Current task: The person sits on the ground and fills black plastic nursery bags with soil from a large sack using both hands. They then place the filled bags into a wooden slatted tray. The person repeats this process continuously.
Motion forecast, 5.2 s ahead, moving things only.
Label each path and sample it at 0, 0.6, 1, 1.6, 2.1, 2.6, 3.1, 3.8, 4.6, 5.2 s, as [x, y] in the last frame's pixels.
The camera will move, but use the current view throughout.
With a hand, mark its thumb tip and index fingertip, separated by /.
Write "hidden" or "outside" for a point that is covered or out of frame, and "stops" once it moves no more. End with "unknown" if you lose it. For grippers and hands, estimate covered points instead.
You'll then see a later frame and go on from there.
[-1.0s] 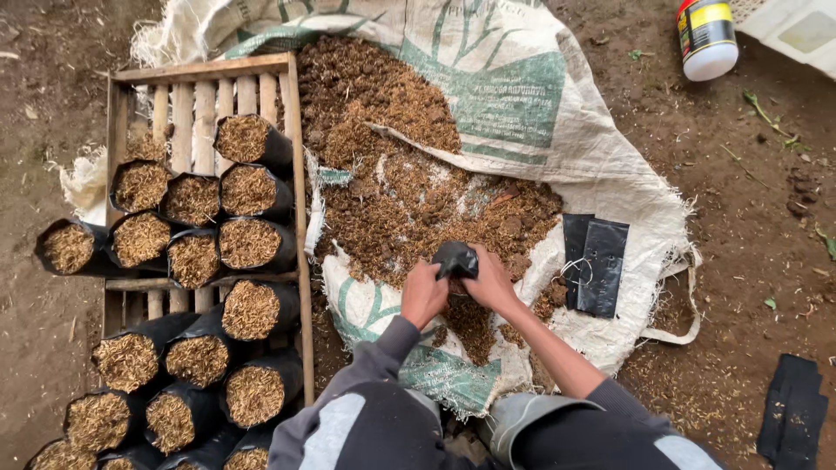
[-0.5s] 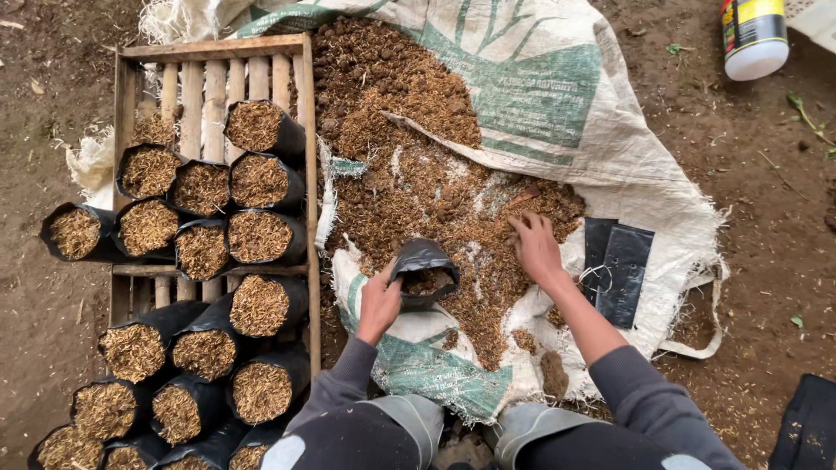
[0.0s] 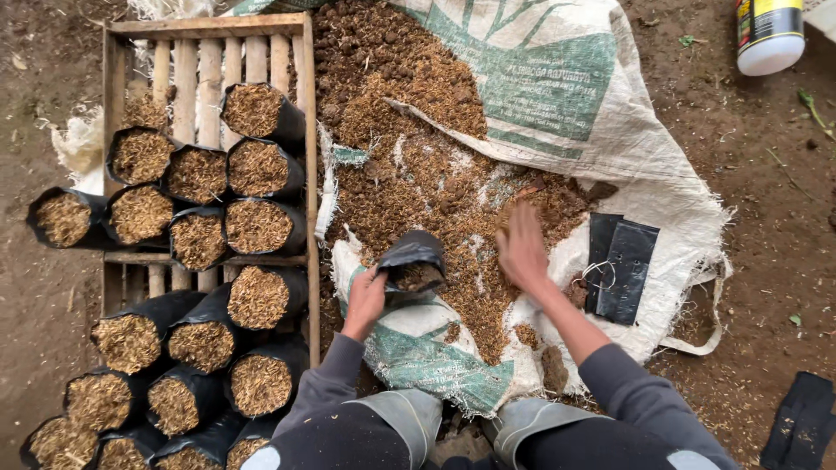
black plastic nursery bag: [411, 265] [339, 246] [389, 241] [486, 251] [480, 246] [477, 248] [478, 246] [405, 223] [449, 245] [479, 252]
left hand: [392, 268]/[405, 278] [312, 262]/[327, 259] [367, 249]/[380, 251] [462, 256]/[457, 278] [461, 255]/[456, 277] [476, 266]/[458, 240] [463, 257]/[459, 238] [387, 233]/[394, 230] [423, 254]/[427, 253] [458, 263]/[459, 254]
right hand: [498, 229]/[512, 209] [365, 216]/[345, 195] [441, 306]/[436, 284] [493, 281]/[488, 282] [512, 262]/[510, 247] [488, 265]/[486, 226] [495, 260]/[487, 226] [474, 313]/[471, 296] [480, 357]/[467, 321] [506, 265]/[492, 266]

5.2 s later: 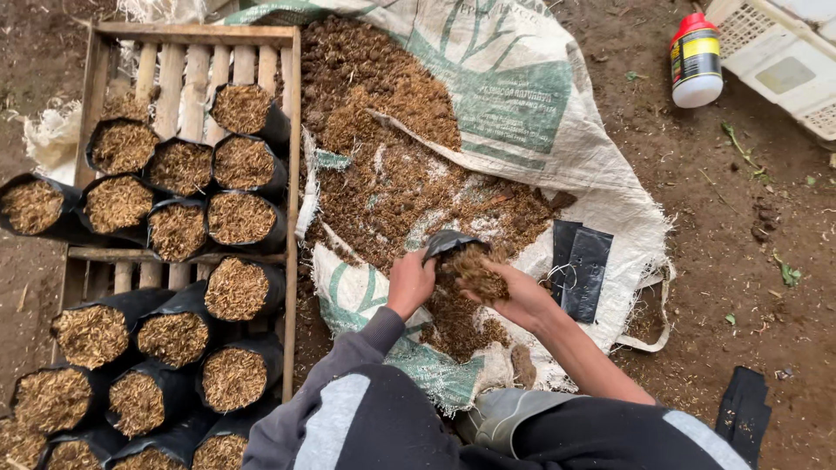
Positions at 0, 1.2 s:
left hand: [434, 263]/[435, 256] [459, 271]/[437, 240]
right hand: [480, 260]/[467, 264] [462, 272]/[460, 236]

